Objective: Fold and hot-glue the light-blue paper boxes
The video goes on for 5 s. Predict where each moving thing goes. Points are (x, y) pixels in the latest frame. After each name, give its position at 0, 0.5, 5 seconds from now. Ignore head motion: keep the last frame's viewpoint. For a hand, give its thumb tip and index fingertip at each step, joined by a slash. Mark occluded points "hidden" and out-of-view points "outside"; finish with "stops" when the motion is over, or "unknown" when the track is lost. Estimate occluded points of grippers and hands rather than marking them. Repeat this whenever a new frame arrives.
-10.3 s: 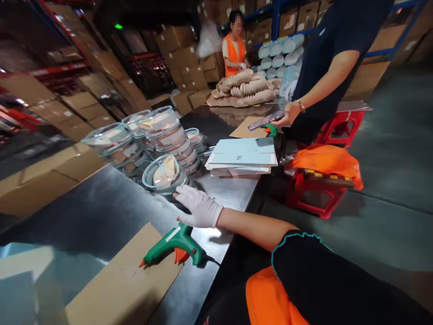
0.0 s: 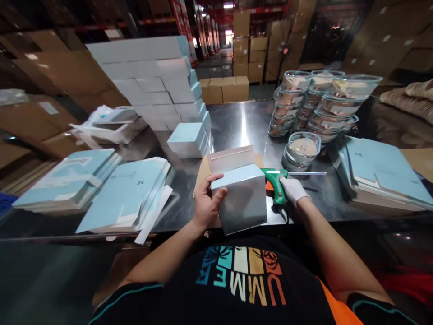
light-blue paper box: (240, 194) (240, 187) (185, 126)
left hand: (227, 186)/(222, 176) (232, 194)/(228, 181) unknown

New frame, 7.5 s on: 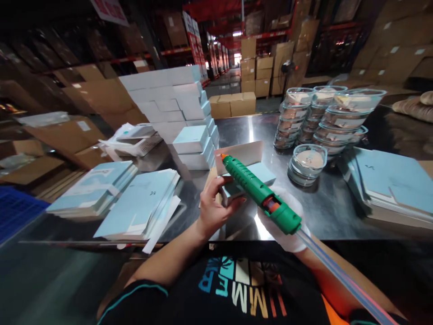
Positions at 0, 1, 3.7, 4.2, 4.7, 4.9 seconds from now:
green hot glue gun: hidden hidden (285, 213) (285, 213) (280, 199) (278, 194)
light-blue paper box: (245, 176) (246, 198) (274, 172) (254, 201) (248, 197) (246, 198)
round glass container with lid: (309, 160) (309, 160) (390, 147) (256, 190) hidden hidden
left hand: (243, 197)/(231, 180) (233, 193)/(230, 180) (253, 195)/(245, 176) (245, 224)/(237, 206) (238, 213)/(234, 198) (238, 217)/(234, 195)

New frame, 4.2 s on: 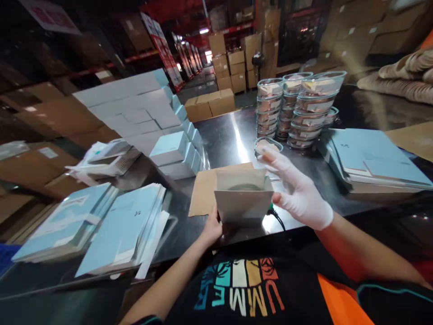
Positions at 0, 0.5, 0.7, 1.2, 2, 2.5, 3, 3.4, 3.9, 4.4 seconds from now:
green hot glue gun: (271, 209) (267, 192) (266, 187) (264, 179) (249, 197) (270, 179) (267, 182) stops
light-blue paper box: (244, 199) (230, 198) (229, 200) (203, 205) (216, 195) (209, 203) (225, 196) (222, 203) (222, 202) (192, 168)
left hand: (238, 223)/(228, 207) (225, 216)/(221, 201) (227, 220)/(221, 198) (201, 202)/(200, 191) (223, 207)/(212, 194) (209, 200)/(204, 190) (218, 202)/(215, 190) (220, 209)/(215, 196) (219, 217)/(217, 192) (185, 185)/(180, 182)
right hand: (264, 198)/(258, 156) (249, 189)/(248, 182) (250, 183)/(251, 169) (263, 192)/(263, 185) (234, 212)/(240, 215) (261, 175)/(260, 187) (241, 181)/(237, 174) (242, 203)/(240, 189) (243, 208)/(237, 183) (239, 214)/(234, 195)

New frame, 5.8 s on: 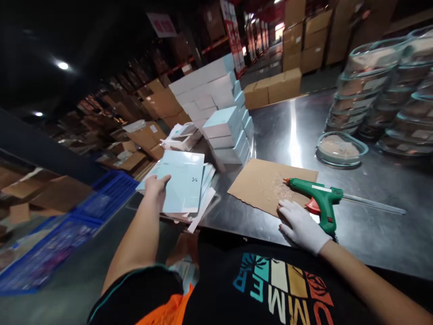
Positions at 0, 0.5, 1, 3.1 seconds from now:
green hot glue gun: (319, 195) (319, 195) (319, 195) (291, 200)
light-blue paper box: (179, 181) (263, 202) (281, 203) (273, 185)
left hand: (174, 172)/(168, 175) (242, 192)/(255, 188) (269, 208)/(256, 172) (272, 202)/(255, 183)
right hand: (281, 223)/(276, 212) (300, 191)/(291, 171) (297, 203)/(297, 170) (291, 212)/(294, 216)

